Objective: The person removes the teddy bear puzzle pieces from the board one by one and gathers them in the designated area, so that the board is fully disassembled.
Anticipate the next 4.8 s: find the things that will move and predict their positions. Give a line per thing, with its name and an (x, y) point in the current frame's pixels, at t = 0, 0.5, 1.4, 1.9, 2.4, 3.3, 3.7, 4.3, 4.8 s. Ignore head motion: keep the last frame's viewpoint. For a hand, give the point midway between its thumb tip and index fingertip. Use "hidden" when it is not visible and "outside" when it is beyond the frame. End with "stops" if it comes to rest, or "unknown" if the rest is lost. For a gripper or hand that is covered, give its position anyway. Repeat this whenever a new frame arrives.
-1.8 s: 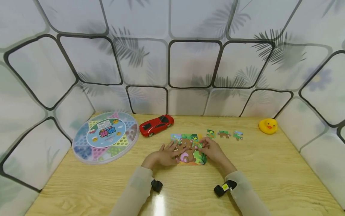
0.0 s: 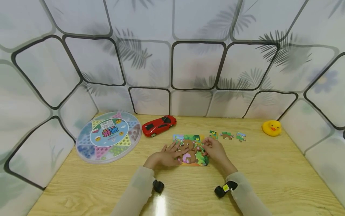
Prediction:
puzzle piece with brown bear paw and green leaves: (199, 147) (200, 147) (223, 143) (245, 141) (253, 139) stops
right hand: (202, 145) (202, 144) (226, 139) (249, 136) (258, 135) (258, 138) (260, 137) (251, 135) (232, 137)

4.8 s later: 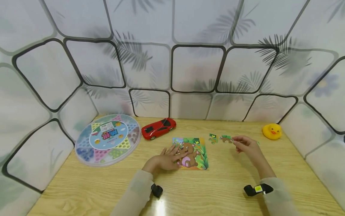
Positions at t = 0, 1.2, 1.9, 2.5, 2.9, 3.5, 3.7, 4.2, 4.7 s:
brown puzzle piece with bear face: (188, 148) (188, 148) (188, 148) (188, 149) (188, 149) (188, 149) (188, 149) (190, 150) (203, 150)
right hand: (232, 140) (194, 150) (191, 151) (191, 152) (191, 150) (192, 148) (193, 148) (195, 147) (208, 145)

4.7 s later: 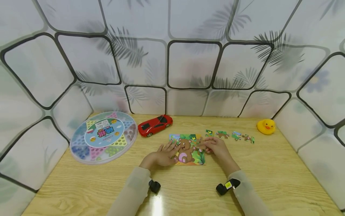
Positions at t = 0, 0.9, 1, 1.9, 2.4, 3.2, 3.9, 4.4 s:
brown puzzle piece with bear face: (200, 146) (216, 145) stops
right hand: (204, 141) (220, 142) (220, 142) (219, 141) (208, 142) (185, 148) (183, 149) (182, 149)

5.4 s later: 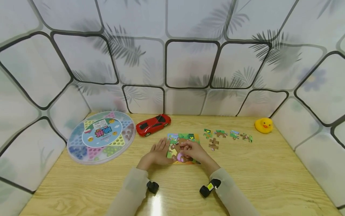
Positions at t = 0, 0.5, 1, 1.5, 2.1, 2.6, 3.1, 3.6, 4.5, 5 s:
brown, green and pale yellow puzzle piece: (174, 146) (174, 146) (174, 146) (174, 147) (175, 147) (175, 146) (180, 145) (195, 144) (225, 143) (226, 144)
right hand: (180, 149) (180, 148) (180, 147) (180, 147) (180, 146) (181, 146) (185, 144) (201, 141) (230, 140) (231, 141)

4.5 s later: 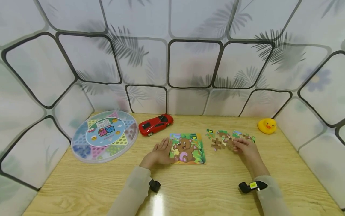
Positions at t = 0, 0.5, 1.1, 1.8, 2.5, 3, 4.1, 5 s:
left hand: (175, 149) (175, 149) (175, 149) (175, 149) (174, 149) (175, 148) (181, 159) (180, 164)
right hand: (232, 140) (233, 141) (233, 141) (222, 140) (205, 146) (200, 152) (199, 154) (199, 155)

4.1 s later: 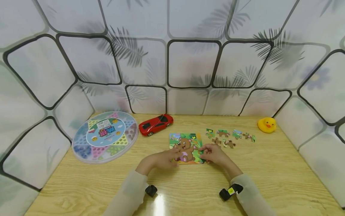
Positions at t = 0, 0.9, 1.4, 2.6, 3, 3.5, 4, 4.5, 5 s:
green leafy corner puzzle piece: (198, 157) (198, 157) (198, 156) (217, 147) (237, 144) (242, 146) stops
right hand: (199, 153) (199, 155) (200, 151) (220, 144) (239, 141) (244, 142) (246, 142) (245, 141) (239, 141)

